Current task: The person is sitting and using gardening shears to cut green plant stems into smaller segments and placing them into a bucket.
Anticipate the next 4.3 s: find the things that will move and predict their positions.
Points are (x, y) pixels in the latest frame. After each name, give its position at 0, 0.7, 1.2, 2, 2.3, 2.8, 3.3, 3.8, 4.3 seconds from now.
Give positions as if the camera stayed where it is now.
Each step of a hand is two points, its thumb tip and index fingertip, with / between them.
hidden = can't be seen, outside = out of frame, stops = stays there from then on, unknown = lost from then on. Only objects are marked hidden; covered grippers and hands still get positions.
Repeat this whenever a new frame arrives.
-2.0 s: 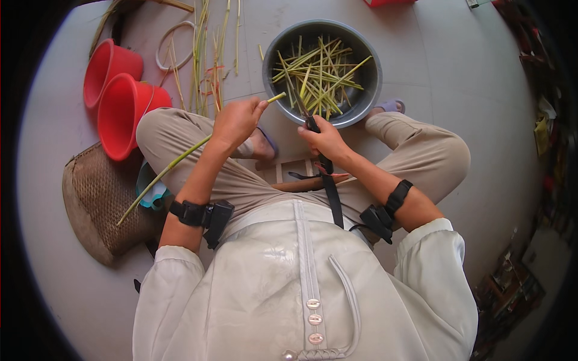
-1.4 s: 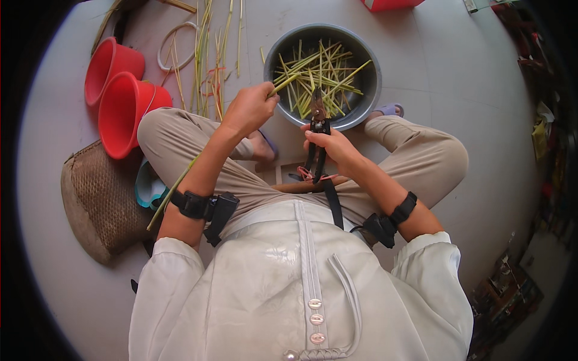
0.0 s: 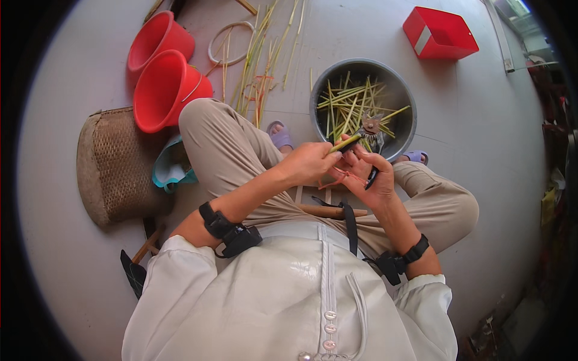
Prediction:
black-handled pruning shears: (368, 144) (418, 139) (378, 142) (334, 151) (335, 151) (345, 151) (367, 148) (370, 146) (371, 144)
thick green plant stem: (275, 178) (289, 147) (273, 106) (310, 125) (312, 126) (315, 129) (313, 105) (301, 107) (299, 112)
left hand: (339, 155)/(332, 159) (286, 154)/(286, 148) (262, 112)/(257, 120) (303, 129)/(294, 130) (306, 130)/(298, 132) (324, 131)/(315, 131) (320, 91)/(326, 99) (282, 79)/(289, 80) (282, 84)/(291, 81)
right hand: (369, 153)/(349, 138) (400, 132)/(404, 128) (370, 157)/(368, 144) (332, 181)/(327, 171) (330, 179)/(327, 168) (335, 172)/(336, 163) (353, 154)/(354, 152) (359, 150)/(356, 142) (363, 155)/(360, 141)

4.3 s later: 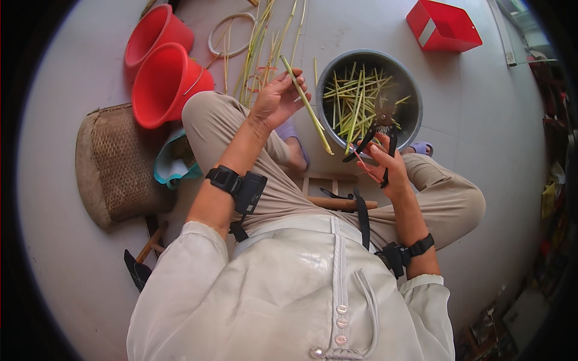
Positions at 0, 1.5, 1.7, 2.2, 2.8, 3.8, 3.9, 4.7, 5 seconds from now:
black-handled pruning shears: (381, 135) (366, 135) (364, 136) (358, 139) (366, 138) (350, 137) (349, 138) (312, 105) (304, 97)
thick green plant stem: (307, 104) (344, 127) (344, 129) (339, 133) (311, 106) (293, 94) (292, 94) (246, 92) (237, 88)
left hand: (290, 75)/(298, 72) (322, 101)/(330, 101) (286, 72)/(289, 70) (334, 110)/(337, 111) (303, 89)/(301, 92) (281, 88)/(278, 90) (280, 89)/(278, 91) (237, 89)/(234, 92) (223, 88)/(223, 91)
right hand: (374, 147)/(369, 133) (356, 151)/(353, 141) (354, 153)/(351, 144) (350, 153)/(348, 147) (354, 151)/(354, 144) (340, 155)/(338, 152) (340, 154)/(338, 152) (301, 118)/(308, 125) (292, 110)/(299, 115)

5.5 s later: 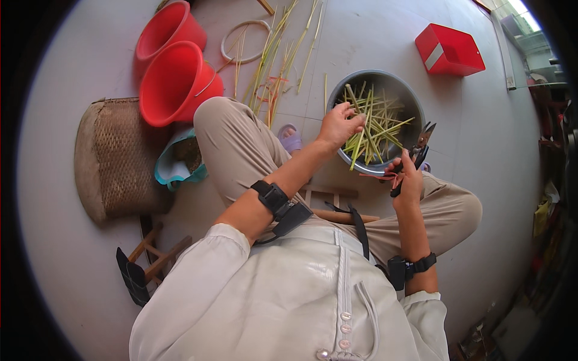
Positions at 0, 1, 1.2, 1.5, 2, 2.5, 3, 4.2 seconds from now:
black-handled pruning shears: (415, 155) (384, 131) (378, 125) (380, 126) (386, 129) stops
bundle of long green stems with red string: (271, 65) (271, 65) (271, 65) (271, 65) (253, 65) (257, 70) (255, 79) (280, 88)
left hand: (362, 113)/(355, 105) (270, 163)/(269, 155) (275, 164)/(275, 155) (273, 159)/(270, 152) (262, 143)/(265, 143) (254, 143)/(254, 150) (256, 148)/(246, 134) (251, 131)/(242, 119)
right hand: (404, 152)/(403, 152) (379, 158)/(365, 125) (372, 148)/(361, 126) (370, 148)/(362, 128) (375, 153)/(366, 131) (374, 153)/(364, 133) (376, 149)/(365, 132) (377, 144)/(368, 133)

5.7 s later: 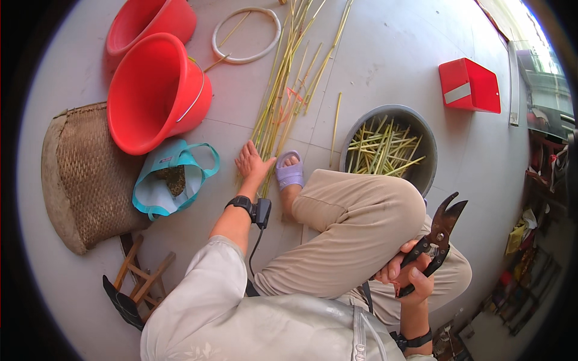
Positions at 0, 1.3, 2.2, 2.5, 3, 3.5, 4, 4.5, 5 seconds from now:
bundle of long green stems with red string: (280, 95) (283, 72) (263, 97) (264, 106) (270, 115) (267, 116) (265, 115) (269, 104) (269, 104)
left hand: (270, 159)/(250, 140) (260, 144)/(255, 142) (261, 134)/(267, 133) (261, 139)/(267, 134) (266, 136)/(276, 135) (256, 123)/(272, 129) (252, 125)/(261, 128) (247, 142)/(244, 140) (252, 141)/(248, 141)

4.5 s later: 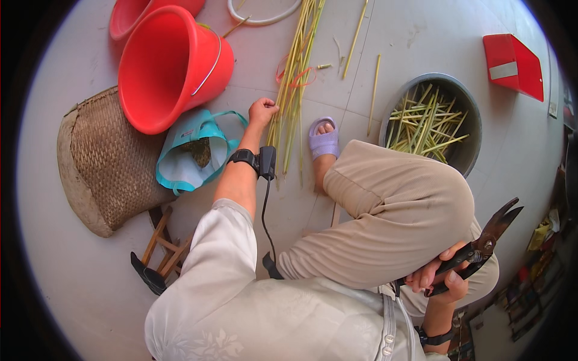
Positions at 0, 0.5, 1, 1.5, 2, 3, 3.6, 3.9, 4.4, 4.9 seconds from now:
black-handled pruning shears: (473, 254) (470, 253) (470, 251) (465, 251) (469, 259) (465, 266) (466, 268) (455, 295) (372, 214) (367, 197)
yellow-brown plant stem: hidden hidden (281, 70) (296, 57) (283, 106) (275, 146) (277, 135) (300, 74) (261, 151) (253, 168)
long thin green plant stem: hidden hidden (275, 61) (288, 62) (272, 103) (263, 133) (262, 119) (259, 90) (198, 127) (202, 130)
left hand: (276, 108)/(273, 105) (282, 106)/(277, 106) (271, 99)/(275, 100) (272, 122)/(277, 121) (274, 138)/(279, 139) (273, 144)/(276, 137) (272, 119)/(277, 113) (266, 152)/(265, 144) (222, 200)/(220, 191) (211, 206)/(207, 201)
right hand: (451, 274)/(446, 253) (450, 273)/(445, 252) (451, 273)/(443, 250) (444, 273)/(438, 245) (450, 279)/(446, 245) (451, 278)/(452, 242) (451, 282)/(453, 245) (438, 321)/(446, 268) (352, 240)/(364, 228) (350, 228)/(358, 206)

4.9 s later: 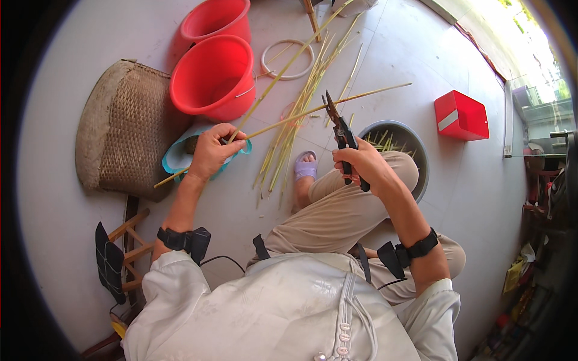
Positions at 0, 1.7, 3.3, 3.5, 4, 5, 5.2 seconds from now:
black-handled pruning shears: (343, 136) (432, 169) (376, 205) (385, 209) (383, 206) (399, 209) (402, 200)
yellow-brown plant stem: (282, 123) (387, 142) (402, 187) (417, 186) (421, 176) (377, 183) (377, 183)
long thin green plant stem: (266, 92) (323, 108) (381, 152) (384, 145) (349, 114) (289, 62) (310, 57)
left hand: (243, 143)/(241, 140) (322, 136)/(320, 141) (365, 172)/(360, 171) (372, 164)/(370, 164) (358, 128)/(365, 116) (276, 100)/(284, 95) (275, 112)/(288, 116)
right hand: (335, 153)/(338, 151) (421, 170)/(418, 161) (368, 212)/(368, 213) (375, 212)/(373, 213) (374, 214)/(373, 210) (389, 209)/(390, 199) (392, 206)/(394, 193)

